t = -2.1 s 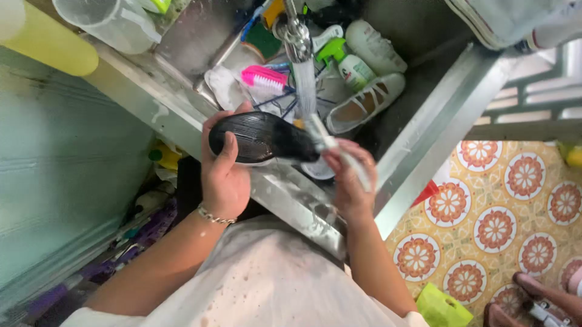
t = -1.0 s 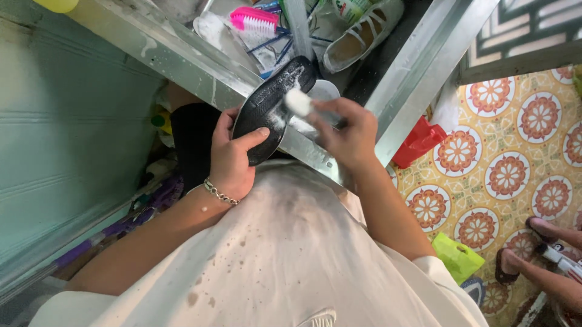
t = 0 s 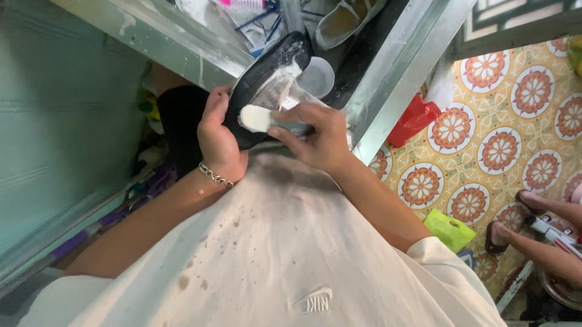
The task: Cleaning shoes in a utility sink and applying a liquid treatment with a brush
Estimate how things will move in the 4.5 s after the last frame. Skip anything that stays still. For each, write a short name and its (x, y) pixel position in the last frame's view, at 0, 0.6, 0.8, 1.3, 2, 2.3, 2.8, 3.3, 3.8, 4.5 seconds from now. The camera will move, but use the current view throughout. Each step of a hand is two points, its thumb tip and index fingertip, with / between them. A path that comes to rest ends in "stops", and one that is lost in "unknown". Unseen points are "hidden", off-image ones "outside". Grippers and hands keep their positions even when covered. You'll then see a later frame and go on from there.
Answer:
white strappy shoe with black sole: (268, 88) (273, 90) (270, 96) (267, 104) (266, 103) (268, 103) (268, 100) (265, 102) (273, 97) (275, 91)
small white-headed scrub brush: (266, 122) (262, 141) (308, 81) (279, 103) (302, 76) (276, 95) (297, 94) (321, 71) (263, 117) (254, 131)
left hand: (226, 91)/(239, 89) (238, 95)/(247, 84) (237, 96)/(248, 85) (230, 101)/(242, 98) (231, 102)/(238, 101) (231, 105)/(241, 102) (231, 101)/(242, 96) (230, 102)/(239, 102) (231, 106)/(243, 105) (230, 97)/(241, 94)
right hand: (269, 126)/(276, 117) (263, 149)/(272, 138) (310, 92)/(317, 86) (280, 111)/(294, 107) (302, 86)/(310, 93) (281, 111)/(292, 107) (301, 107)/(307, 103) (322, 76)/(327, 74) (265, 124)/(276, 112) (257, 137)/(262, 124)

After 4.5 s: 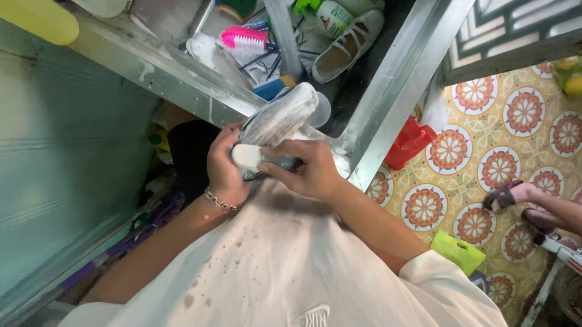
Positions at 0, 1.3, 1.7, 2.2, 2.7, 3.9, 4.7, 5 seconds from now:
white strappy shoe with black sole: (276, 123) (258, 44) (268, 30) (274, 30) (280, 19) (298, 2) outside outside
small white-headed scrub brush: (258, 159) (313, 107) stops
left hand: (236, 128)/(246, 126) (223, 39)/(224, 31) (228, 31)/(230, 25) (234, 27)/(235, 27) (240, 22)/(240, 19) (255, 1)/outside outside outside
right hand: (261, 164)/(266, 152) (306, 26)/(303, 24) (317, 7)/(313, 7) (324, 5)/(318, 1) outside outside outside outside

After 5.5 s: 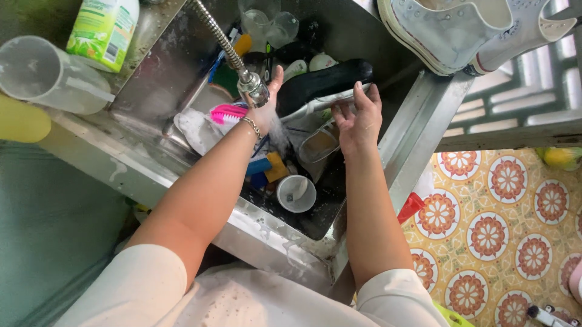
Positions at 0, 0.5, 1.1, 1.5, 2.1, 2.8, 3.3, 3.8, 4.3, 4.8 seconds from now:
white strappy shoe with black sole: (323, 89) (343, 96) (298, 115) (263, 140) (270, 132) (265, 134) (271, 109) (290, 83) (302, 85) (309, 80)
left hand: (281, 67)/(270, 73) (312, 78)/(305, 90) (286, 135)/(279, 128) (247, 138)/(245, 133) (253, 104)/(253, 96) (257, 105)/(253, 94) (260, 142)/(254, 107) (264, 132)/(264, 123) (261, 134)/(263, 124) (275, 129)/(274, 125)
right hand: (359, 79)/(375, 83) (365, 82)/(393, 98) (315, 105)/(328, 88) (275, 114)/(284, 119) (265, 151)/(276, 133) (270, 160)/(272, 138) (276, 124)/(278, 116) (286, 109)/(290, 97) (291, 112)/(304, 96) (288, 100)/(301, 93)

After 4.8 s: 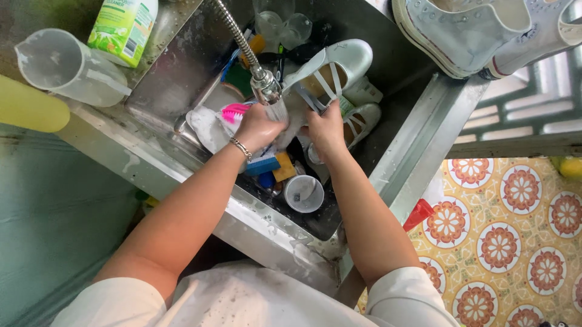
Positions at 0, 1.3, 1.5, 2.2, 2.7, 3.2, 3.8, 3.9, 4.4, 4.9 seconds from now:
white strappy shoe with black sole: (323, 82) (339, 104) (347, 123) (288, 103) (307, 83) (355, 86) (356, 101) (359, 102) (362, 98) (371, 98)
left hand: (287, 129)/(285, 125) (296, 99)/(299, 67) (294, 90)/(293, 82) (268, 136)/(274, 101) (266, 126)/(272, 91) (294, 95)/(291, 81) (298, 88)/(293, 91) (297, 83)/(291, 89) (293, 82)/(293, 86) (294, 82)/(304, 68)
right hand: (301, 100)/(314, 94) (327, 93)/(335, 84) (347, 113)/(359, 98) (289, 122)/(290, 112) (305, 106)/(307, 94) (340, 99)/(356, 98) (387, 92)/(354, 93) (395, 93)/(352, 96) (394, 93)/(357, 91) (395, 112)/(389, 95)

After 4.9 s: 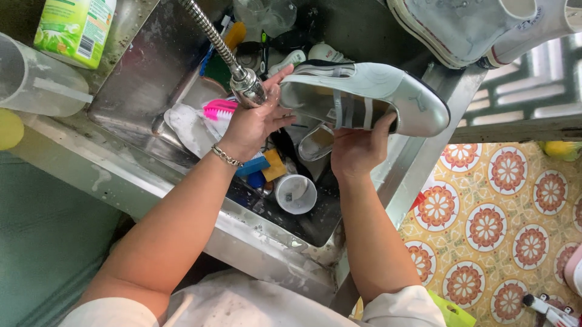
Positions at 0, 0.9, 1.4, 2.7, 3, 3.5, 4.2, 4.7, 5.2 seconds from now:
white strappy shoe with black sole: (364, 98) (268, 112) (247, 119) (300, 115) (306, 89) (279, 53) (279, 61) stops
white strappy shoe with black sole: (317, 143) (317, 143) (317, 143) (317, 143) (317, 143) (317, 143) (341, 119) (328, 111) (257, 130)
left hand: (279, 84)/(289, 66) (219, 92)/(224, 91) (201, 104)/(209, 102) (263, 105)/(264, 96) (265, 92)/(270, 88) (273, 88)/(289, 86) (265, 111)/(263, 106) (247, 107)/(245, 101) (232, 90)/(232, 73)
right hand: (390, 114)/(382, 92) (313, 97)/(304, 109) (317, 98)/(301, 108) (310, 135)/(330, 101) (336, 84)/(353, 59) (298, 108)/(313, 90) (299, 131)/(308, 131) (305, 134)/(315, 122) (279, 151)/(292, 161)

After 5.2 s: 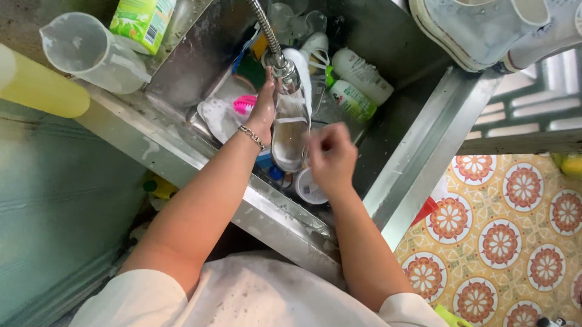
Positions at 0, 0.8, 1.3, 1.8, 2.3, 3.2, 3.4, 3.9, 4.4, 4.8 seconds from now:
white strappy shoe with black sole: (291, 114) (307, 95) (303, 88) (306, 84) (306, 130) (314, 72) (331, 62) (357, 59) (374, 77) (367, 80)
left hand: (270, 79)/(269, 66) (281, 86)/(293, 85) (273, 81)/(281, 83) (271, 72)/(276, 82) (272, 89)/(279, 92) (289, 106)/(294, 96) (291, 109)/(295, 105) (295, 116)/(315, 88) (319, 108)/(314, 101) (296, 111)/(293, 113)
right hand: (309, 135)/(321, 144) (298, 135)/(310, 117) (289, 137)/(314, 108) (292, 136)/(311, 105) (315, 164)/(310, 142) (303, 130)/(312, 99) (311, 125)/(318, 101) (325, 113)/(335, 94) (350, 89)/(355, 85) (343, 86)/(350, 85)

